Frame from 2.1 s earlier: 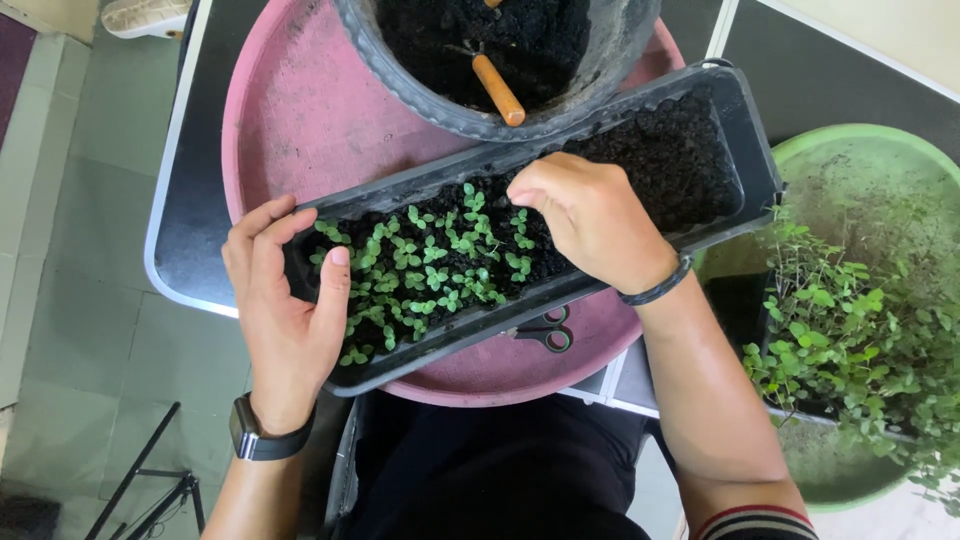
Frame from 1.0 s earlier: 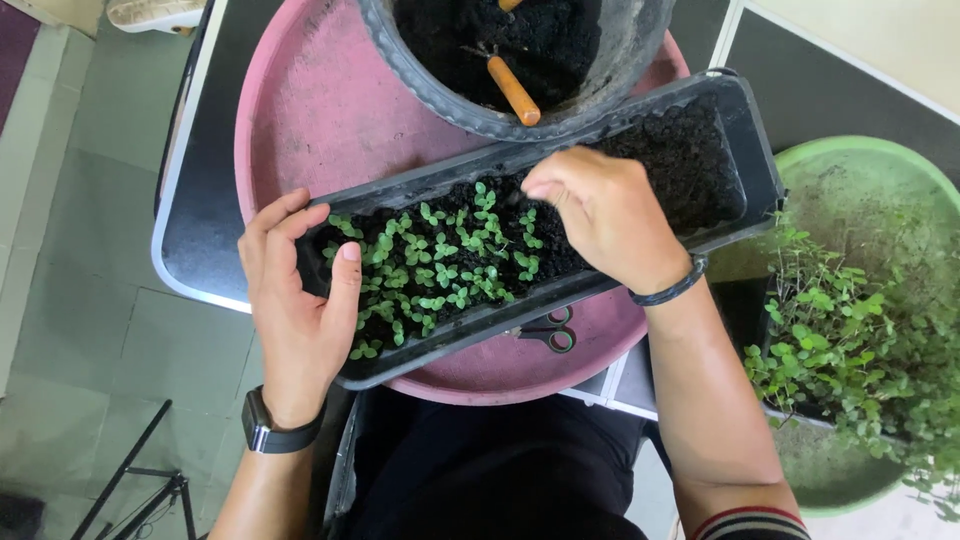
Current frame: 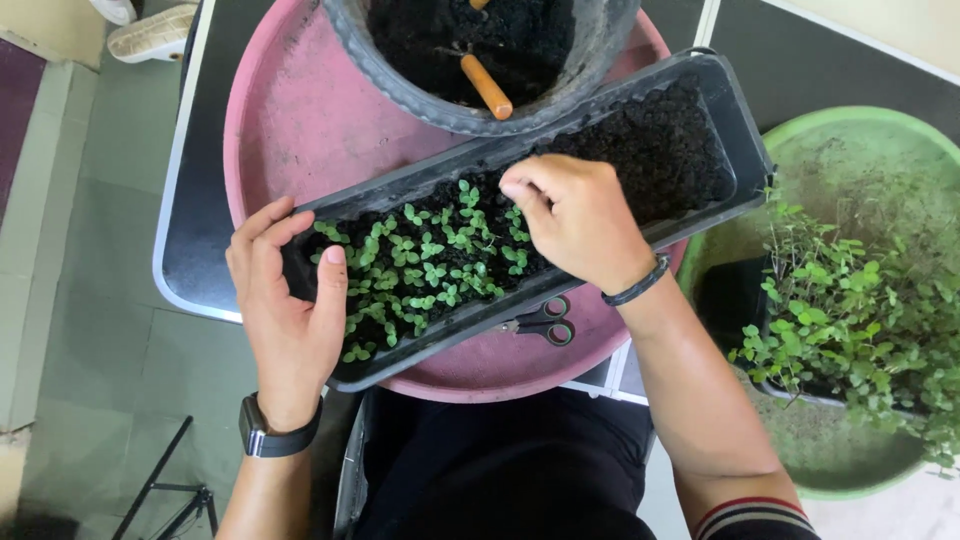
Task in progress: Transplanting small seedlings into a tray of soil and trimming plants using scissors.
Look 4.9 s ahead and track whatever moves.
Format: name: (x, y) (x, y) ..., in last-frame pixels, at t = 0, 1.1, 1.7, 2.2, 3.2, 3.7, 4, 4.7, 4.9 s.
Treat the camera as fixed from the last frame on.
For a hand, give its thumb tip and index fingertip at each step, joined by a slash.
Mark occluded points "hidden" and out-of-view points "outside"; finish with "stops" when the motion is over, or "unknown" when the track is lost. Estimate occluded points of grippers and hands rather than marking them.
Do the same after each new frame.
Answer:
black-handled scissors: (534, 322) (534, 322) (534, 322) (534, 322) (534, 322) (534, 322) (540, 338) outside outside
thin dark planting stick: (501, 197) (505, 189) (511, 185) (514, 191) hidden hidden hidden (523, 178) (523, 178)
left hand: (333, 248)/(311, 220) (332, 248)/(310, 220) (332, 248)/(312, 222) (330, 247)/(310, 222) (344, 248)/(313, 219) (512, 307)/(507, 316) (622, 360)/(612, 360) (931, 336)/(936, 328) (881, 314)/(862, 280)
right hand: (510, 178)/(507, 196) (515, 169)/(510, 188) (519, 161)/(526, 188) (518, 165)/(525, 194) (620, 251)/(632, 246) (549, 319)/(546, 322) (557, 339)/(558, 344) outside outside

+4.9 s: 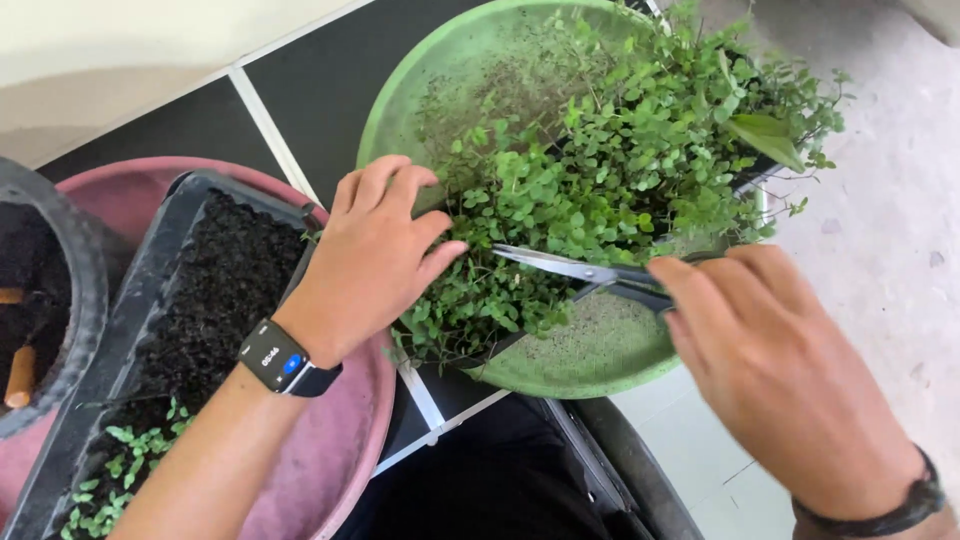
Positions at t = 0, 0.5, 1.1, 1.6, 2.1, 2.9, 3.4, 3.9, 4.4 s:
black-handled scissors: (609, 276) (561, 276) (585, 282) (580, 279) (583, 273) (279, 494) (298, 461) (297, 461) (289, 463)
small green plant cutting: hidden hidden hidden (484, 253) (470, 244) outside outside (30, 473) (96, 439)
left hand: (461, 251)/(436, 231) (448, 252)/(436, 255) (469, 245)/(466, 252) (476, 250)/(470, 258) (474, 253)/(468, 251) outside outside (43, 461)/(46, 476) (98, 432)/(100, 437)
right hand: (669, 331)/(661, 275) (642, 314)/(608, 273) (648, 310)/(644, 306) (653, 299)/(645, 324) (646, 313)/(639, 291) (336, 459)/(312, 456) (340, 433)/(317, 429) (339, 438)/(319, 429) (328, 441)/(314, 435)

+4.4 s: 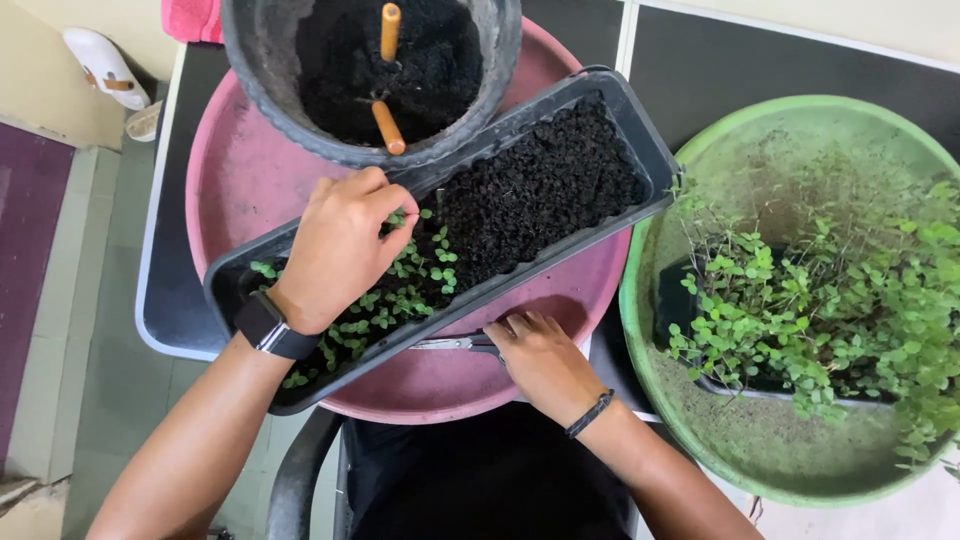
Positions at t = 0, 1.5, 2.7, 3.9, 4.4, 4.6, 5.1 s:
thin dark planting stick: (439, 199) (439, 199) (439, 199) (444, 200) (509, 191) (508, 191) (486, 192)
small green plant cutting: (399, 219) (372, 206) hidden hidden hidden hidden hidden
left hand: (403, 214)/(404, 220) (385, 207)/(386, 210) (416, 211)/(414, 216) (406, 207)/(409, 219) (432, 212)/(429, 222) (428, 211)/(427, 221) (381, 225)/(394, 199)
right hand: (504, 348)/(490, 334) (506, 350)/(490, 332) (507, 349)/(489, 330) (450, 193)/(442, 192) (519, 185)/(521, 174) (519, 186)/(516, 178) (499, 183)/(504, 181)

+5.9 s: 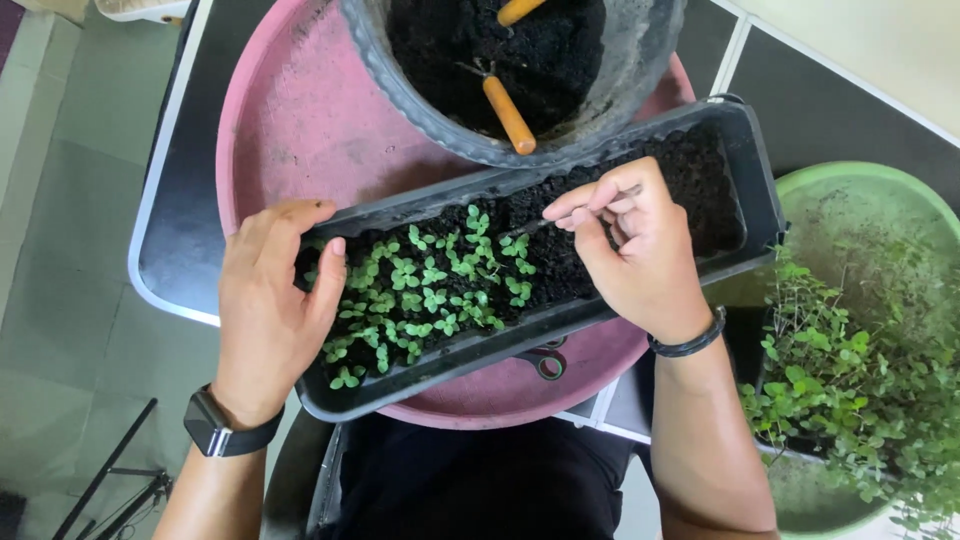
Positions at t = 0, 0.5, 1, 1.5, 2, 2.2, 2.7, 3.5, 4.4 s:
thin dark planting stick: (561, 216) (553, 206) (570, 197) (567, 196) (591, 211) (620, 214) (610, 223) (594, 217) (580, 229)
right hand: (579, 207)/(597, 207) (568, 191)/(586, 187) (587, 190)/(608, 185) (593, 186)/(617, 186) (617, 209)/(637, 201) (652, 215)/(671, 213) (643, 216)/(657, 214) (634, 224)/(627, 229) (620, 240)/(623, 244)

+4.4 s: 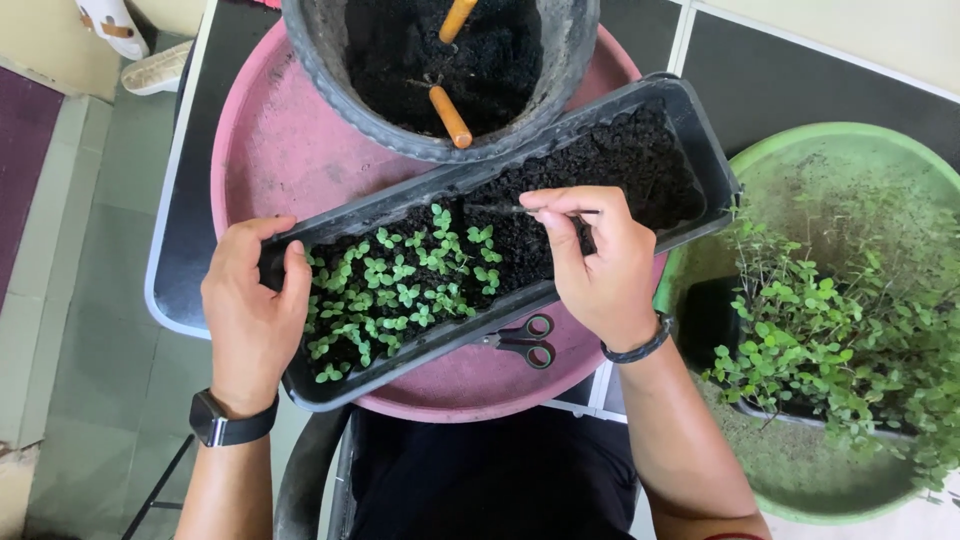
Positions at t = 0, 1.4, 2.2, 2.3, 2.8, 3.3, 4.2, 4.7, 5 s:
thin dark planting stick: (528, 208) (507, 185) (469, 199) (470, 200) (472, 207) (475, 193) (476, 199) (468, 194) (468, 192)
right hand: (547, 207)/(552, 210) (521, 176)/(527, 183) (478, 186)/(477, 205) (475, 184)/(476, 205) (476, 194)/(480, 206) (483, 181)/(480, 191) (491, 189)/(482, 208) (469, 178)/(473, 194) (468, 186)/(475, 185)

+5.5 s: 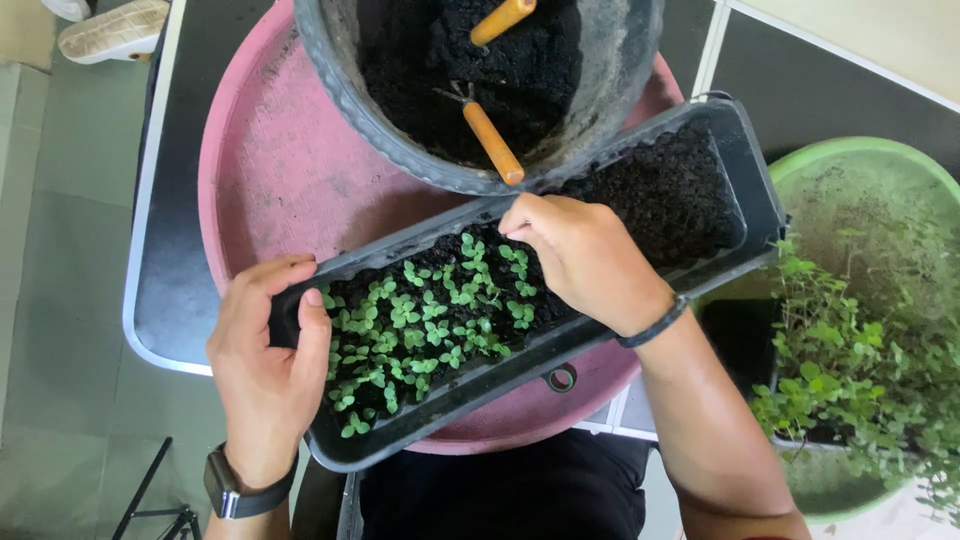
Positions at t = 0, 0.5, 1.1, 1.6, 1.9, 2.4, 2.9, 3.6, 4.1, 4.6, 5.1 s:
black-handled scissors: (559, 376) (559, 376) (559, 376) (559, 376) (559, 376) (559, 376) (559, 376) (559, 376) (559, 376) (573, 393) (778, 513)
thin dark planting stick: (502, 234) (504, 233) (526, 265) (522, 261) (525, 277) (519, 240) (511, 233) hidden hidden (546, 243) (546, 243)
left hand: (310, 293)/(311, 272) (308, 289)/(309, 271) (309, 293)/(312, 272) (310, 293)/(310, 272) (310, 293)/(310, 272) (306, 291)/(311, 269) (306, 293)/(310, 273) (308, 290)/(310, 271) (459, 355)/(457, 342) (678, 456)/(660, 447) (744, 490)/(755, 489)
right hand: (515, 226)/(515, 238) (519, 232)/(517, 234) (559, 264)/(546, 283) (553, 263)/(543, 284) (555, 284)/(539, 300) (540, 234)/(527, 255) (518, 220)/(519, 241) (549, 245)/(556, 213) (561, 378)/(561, 361) (580, 382)/(578, 393) (765, 534)/(774, 513)

